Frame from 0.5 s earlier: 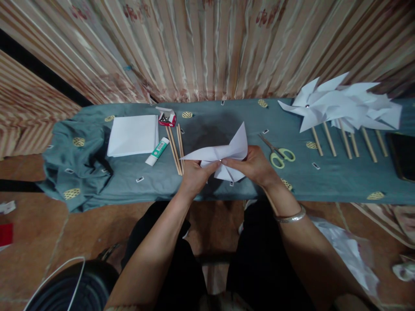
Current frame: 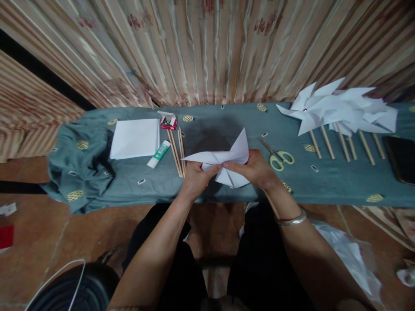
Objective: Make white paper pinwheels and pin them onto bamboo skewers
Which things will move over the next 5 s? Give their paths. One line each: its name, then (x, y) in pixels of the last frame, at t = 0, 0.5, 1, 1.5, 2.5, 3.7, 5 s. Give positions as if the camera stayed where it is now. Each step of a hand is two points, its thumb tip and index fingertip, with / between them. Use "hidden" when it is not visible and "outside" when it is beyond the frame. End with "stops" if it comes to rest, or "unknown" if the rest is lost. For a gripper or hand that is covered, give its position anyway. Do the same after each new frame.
white paper pinwheel: (222, 162) (221, 161) (243, 150) (250, 159) (259, 182) (262, 181) (267, 181)
bamboo skewer: (180, 149) (180, 149) (180, 149) (182, 148) (232, 150) (242, 162) (243, 168)
left hand: (223, 165)/(222, 160) (222, 164)/(223, 161) (201, 147)/(208, 145) (187, 151)/(187, 142) (230, 163)/(229, 163) (237, 172)/(234, 176) (233, 177)/(234, 175)
right hand: (222, 166)/(223, 163) (221, 166)/(223, 164) (240, 155)/(243, 152) (247, 161)/(250, 159) (265, 175)/(260, 171) (269, 169)/(262, 166) (270, 170)/(262, 166)

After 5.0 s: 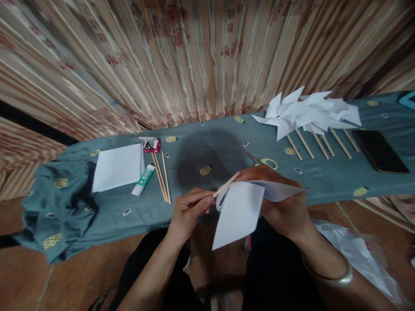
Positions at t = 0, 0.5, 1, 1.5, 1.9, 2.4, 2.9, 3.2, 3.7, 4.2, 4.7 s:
white paper pinwheel: (244, 200) (244, 200) (244, 196) (243, 187) (239, 185) (235, 185) (230, 183) (231, 183) (228, 181) stops
bamboo skewer: (223, 187) (223, 187) (223, 188) (220, 187) (215, 188) (211, 193) hidden hidden hidden hidden hidden
left hand: (215, 198)/(217, 195) (215, 198)/(218, 195) (214, 197)/(217, 193) (209, 198)/(214, 195) (208, 196)/(213, 194) (206, 198)/(212, 196) (207, 198)/(214, 201) (207, 199)/(213, 204) stops
right hand: (246, 188)/(237, 185) (245, 188)/(238, 187) (240, 189)/(239, 182) (234, 183)/(238, 183) (228, 187)/(236, 184) (229, 190)/(227, 179) (228, 183)/(227, 177) (228, 183)/(229, 177) (226, 181)/(226, 176) stops

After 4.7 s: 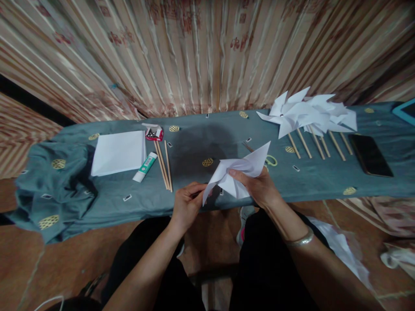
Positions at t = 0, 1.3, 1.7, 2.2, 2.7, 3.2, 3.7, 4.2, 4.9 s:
white paper pinwheel: (231, 171) (224, 187) (218, 196) (217, 197) (216, 196) (216, 195) (215, 194) (215, 193) (224, 179)
bamboo skewer: hidden (204, 222) hidden hidden hidden hidden (194, 233) (194, 233) (206, 213)
left hand: (213, 189)/(214, 194) (187, 188)/(208, 185) (219, 203)/(214, 186) (215, 201)/(211, 188) (216, 199)/(213, 188) (216, 199)/(214, 190) (219, 199)/(213, 201) (219, 199)/(212, 201) (216, 207)/(204, 173)
right hand: (228, 170)/(229, 168) (220, 188)/(224, 185) (212, 200)/(214, 194) (211, 199)/(211, 197) (211, 196)/(216, 199) (210, 196)/(213, 198) (210, 196)/(217, 198) (210, 195)/(215, 197) (221, 180)/(222, 174)

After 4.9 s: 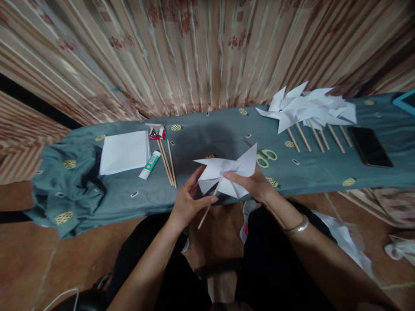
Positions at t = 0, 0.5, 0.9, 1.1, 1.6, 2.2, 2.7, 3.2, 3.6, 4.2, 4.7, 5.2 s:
white paper pinwheel: (225, 173) (239, 158) (245, 161) (249, 163) (247, 155) (242, 148) (235, 139) (218, 125) (215, 123) (213, 125) (211, 127) (220, 130)
bamboo skewer: (209, 205) (223, 182) (229, 183) (230, 184) (230, 177) (227, 178) (222, 173) (214, 163) (213, 162) (212, 164) (212, 165) (216, 168)
left hand: (219, 199)/(206, 168) (216, 203)/(218, 198) (223, 205)/(223, 202) (224, 202)/(225, 200) (228, 199)/(227, 195) (229, 197)/(227, 193) (225, 192)/(223, 186) (221, 181)/(219, 176) (219, 180)/(219, 176) (218, 181)/(217, 177) (217, 181)/(218, 178) (221, 184)/(220, 180)
right hand: (223, 173)/(223, 168) (237, 160)/(235, 153) (243, 162)/(243, 158) (247, 164)/(243, 158) (254, 158)/(245, 146) (252, 154)/(245, 148) (255, 151)/(247, 139) (241, 155)/(235, 153) (240, 149)/(237, 141) (230, 157)/(229, 138) (220, 178)/(209, 168) (250, 150)/(250, 127)

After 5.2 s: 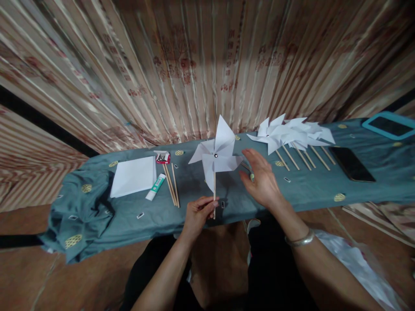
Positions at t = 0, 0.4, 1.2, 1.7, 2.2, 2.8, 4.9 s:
white paper pinwheel: (216, 155) (215, 155) (216, 155) (218, 152) (248, 126) (266, 120) (261, 137)
bamboo skewer: (215, 187) (214, 187) (214, 187) (220, 185) (250, 158) (272, 149) hidden
left hand: (220, 202)/(219, 199) (219, 202)/(219, 199) (219, 201)/(220, 200) (226, 199)/(228, 198) (230, 202)/(227, 195) (227, 202)/(225, 195) (219, 201)/(219, 194)
right hand: (242, 171)/(240, 152) (237, 175)/(233, 162) (219, 195)/(213, 196) (220, 193)/(218, 196) (247, 164)/(247, 168) (272, 150)/(271, 152) (265, 159)/(269, 161)

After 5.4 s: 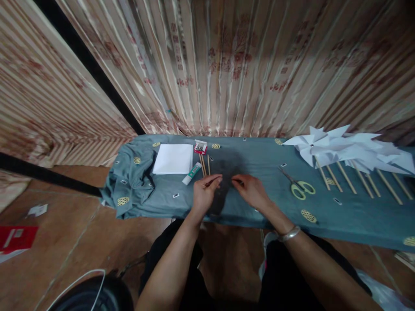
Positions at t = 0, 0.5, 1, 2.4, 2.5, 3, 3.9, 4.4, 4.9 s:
square white paper sheet: (173, 159) (173, 159) (173, 159) (175, 153) (194, 149) (257, 163) (248, 187) (248, 186) (246, 179)
left hand: (222, 177)/(222, 176) (208, 179)/(210, 188) (232, 205)/(234, 213) (240, 208)/(243, 202) (237, 203)/(237, 191) (237, 187)/(229, 177) (233, 205)/(242, 195) (236, 202)/(241, 199) (234, 188)/(236, 187)
right hand: (234, 181)/(230, 181) (226, 263)/(212, 260) (182, 186)/(182, 187) (194, 160)/(197, 163) (215, 160)/(218, 161) (277, 173)/(280, 174) (256, 215)/(248, 206) (265, 203)/(258, 195) (263, 185)/(260, 179)

